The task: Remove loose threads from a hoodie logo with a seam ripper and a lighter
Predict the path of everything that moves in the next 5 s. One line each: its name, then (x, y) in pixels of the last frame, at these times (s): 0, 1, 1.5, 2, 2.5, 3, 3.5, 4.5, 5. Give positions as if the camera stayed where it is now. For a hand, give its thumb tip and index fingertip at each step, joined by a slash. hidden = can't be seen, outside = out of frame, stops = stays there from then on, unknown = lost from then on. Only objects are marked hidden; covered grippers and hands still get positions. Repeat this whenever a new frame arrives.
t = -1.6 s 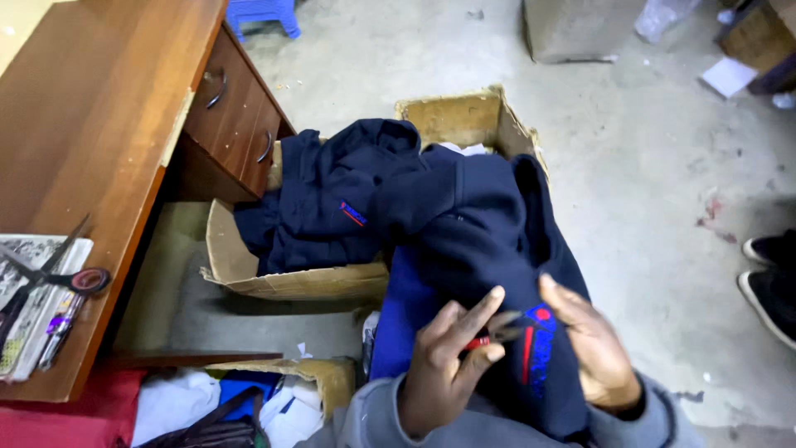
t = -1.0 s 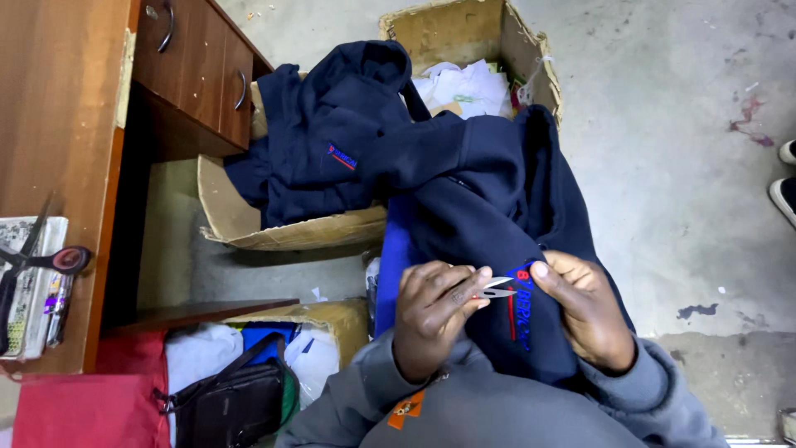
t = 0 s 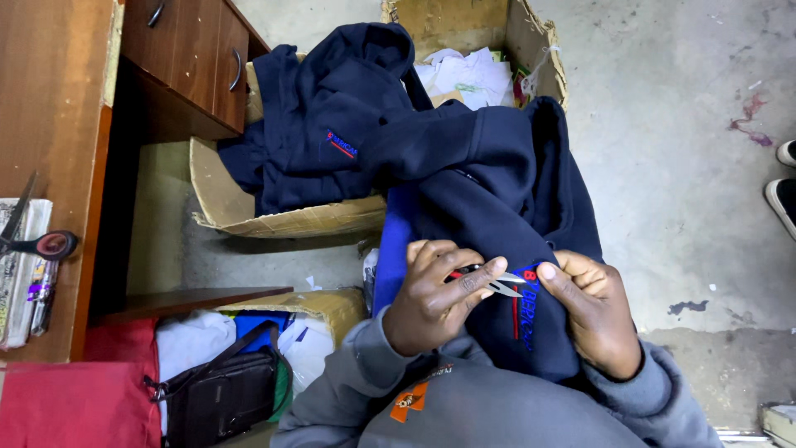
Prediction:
red-handled thread snips: (493, 280) (491, 272) (492, 273) (463, 263) (481, 271) (482, 269) (484, 265) (498, 269) (498, 265)
left hand: (489, 282)/(503, 264) (488, 271)/(498, 258) (483, 270)/(500, 263) (466, 273)/(468, 246) (481, 269)/(488, 257) (480, 274)/(487, 254) (482, 267)/(493, 252) (507, 283)/(510, 252) (502, 278)/(511, 249)
right hand: (541, 267)/(537, 288) (534, 271)/(527, 271) (532, 273)/(521, 268) (542, 267)/(533, 262) (532, 268)/(530, 265) (535, 267)/(531, 266) (535, 265)/(533, 264) (544, 269)/(536, 248) (539, 267)/(527, 250)

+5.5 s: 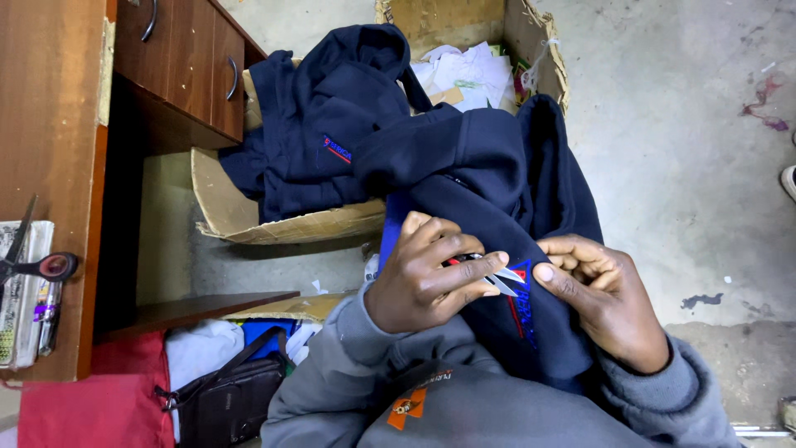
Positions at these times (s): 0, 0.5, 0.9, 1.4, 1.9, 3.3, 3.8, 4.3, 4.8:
red-handled thread snips: (494, 275) (500, 279) (493, 275) (497, 277) (498, 278) (502, 279) (481, 342) (492, 285) (495, 288)
left hand: (503, 293)/(506, 258) (501, 295)/(513, 267) (496, 287)/(502, 261) (503, 291)/(508, 266) (501, 294)/(504, 266) (508, 287)/(511, 269) (516, 367)/(521, 265) (480, 288)/(501, 258) (477, 287)/(503, 275)

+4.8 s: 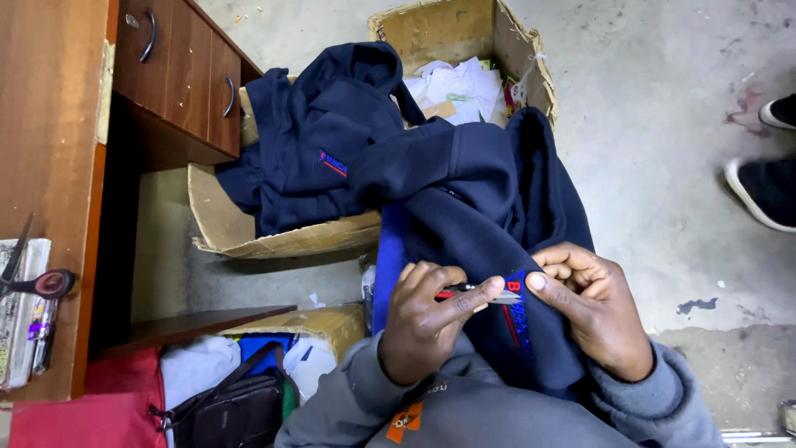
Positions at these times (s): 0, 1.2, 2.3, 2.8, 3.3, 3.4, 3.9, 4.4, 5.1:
red-handled thread snips: (489, 295) (480, 292) (490, 284) (513, 359) (319, 247) (447, 329) (491, 308) stops
navy hoodie with embroidered logo: (493, 233) (488, 234) (488, 233) (497, 224) (465, 252) (470, 253) (480, 249) stops
left hand: (471, 295)/(496, 281) (477, 301)/(487, 273) (484, 289)/(495, 274) (487, 335)/(505, 322) (352, 269)/(308, 208) (397, 309)/(456, 287) (491, 323)/(487, 272) (499, 323)/(491, 290) (492, 318)/(488, 287)
right hand: (529, 280)/(523, 271) (532, 273)/(524, 267) (538, 272)/(531, 262) (549, 283)/(526, 255) (533, 290)/(494, 264) (525, 298)/(489, 276) (535, 294)/(511, 277) (545, 290)/(511, 291) (542, 290)/(502, 281)

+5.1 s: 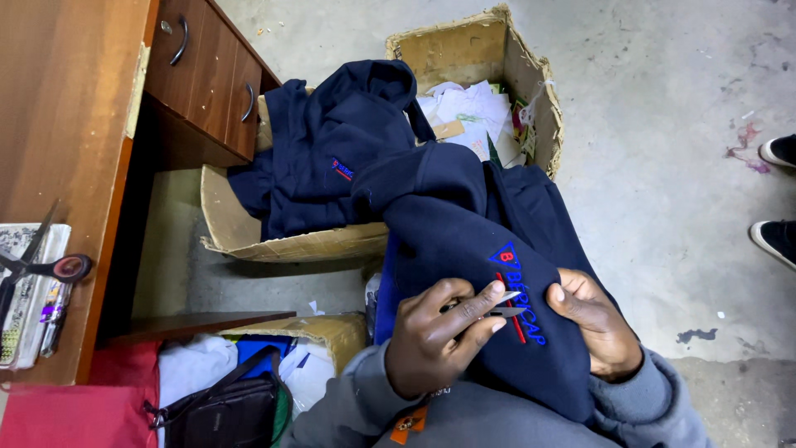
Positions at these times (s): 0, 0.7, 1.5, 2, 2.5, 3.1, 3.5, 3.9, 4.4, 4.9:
left hand: (500, 318)/(498, 286) (500, 316)/(502, 294) (482, 319)/(481, 287) (484, 318)/(483, 286) (489, 311)/(487, 286) (491, 305)/(488, 282) (500, 328)/(498, 296) stops

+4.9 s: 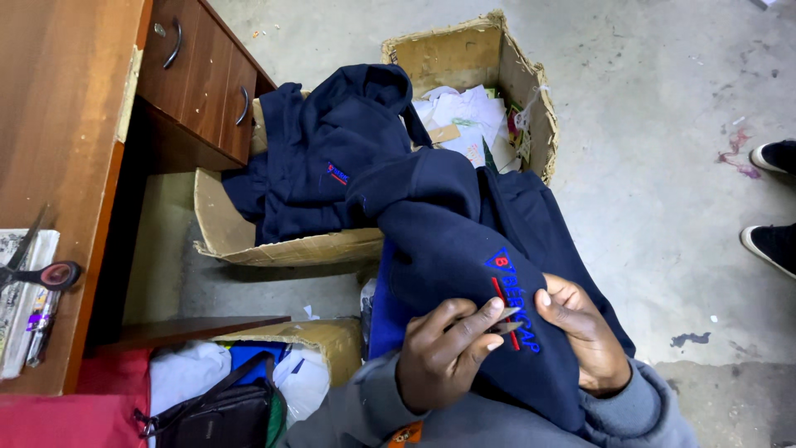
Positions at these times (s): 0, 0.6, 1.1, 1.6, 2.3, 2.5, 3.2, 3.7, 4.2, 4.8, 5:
red-handled thread snips: (499, 322) (492, 319) (494, 316) (494, 311) (491, 324) (492, 323) (483, 320) (502, 344) stops
left hand: (497, 338)/(497, 304) (492, 330)/(490, 301) (490, 320)/(493, 304) (490, 320)/(493, 302) (492, 338)/(488, 306) (490, 336)/(491, 304) (487, 329)/(491, 305) (503, 361)/(502, 329) stops
right hand: (532, 298)/(498, 285) (533, 295)/(502, 286) (533, 297)/(499, 286) (530, 297)/(499, 281) (534, 293)/(506, 291) (535, 294)/(503, 285) (536, 293)/(505, 287) (543, 272)/(520, 283) stops

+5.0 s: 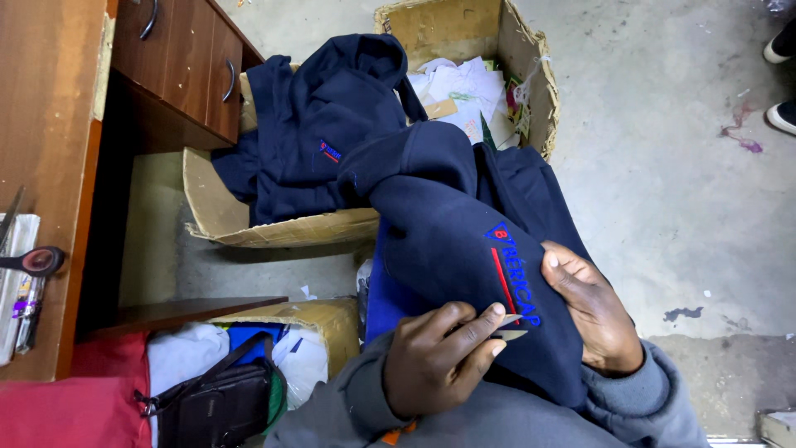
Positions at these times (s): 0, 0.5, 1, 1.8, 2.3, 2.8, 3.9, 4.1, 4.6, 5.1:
red-handled thread snips: (501, 327) (504, 325) (504, 317) (344, 203) (423, 246) (482, 306) (325, 185) (295, 155) (200, 175) (412, 316)
navy hoodie with embroidered logo: (478, 236) (478, 235) (477, 232) (449, 245) (470, 228) (457, 230) (444, 248) (447, 243) (561, 325) (561, 325)
navy hoodie with embroidered logo: (326, 123) (326, 123) (326, 123) (326, 123) (326, 123) (326, 123) (328, 130) (328, 124) (338, 187) (417, 216)
left hand: (500, 342)/(500, 310) (504, 341)/(504, 308) (504, 330)/(500, 306) (381, 217)/(370, 189) (402, 236)/(393, 196) (450, 290)/(478, 251) (318, 175)/(323, 167) (310, 149)/(313, 136) (283, 170)/(330, 134) (444, 295)/(436, 262)
right hand: (545, 256)/(527, 265) (545, 255)/(528, 253) (540, 255)/(510, 247) (523, 239)/(502, 224) (525, 232)/(484, 239) (523, 245)/(496, 245) (498, 258)/(499, 254) (517, 249)/(502, 239) (585, 221)/(484, 213) (484, 270)/(455, 266)

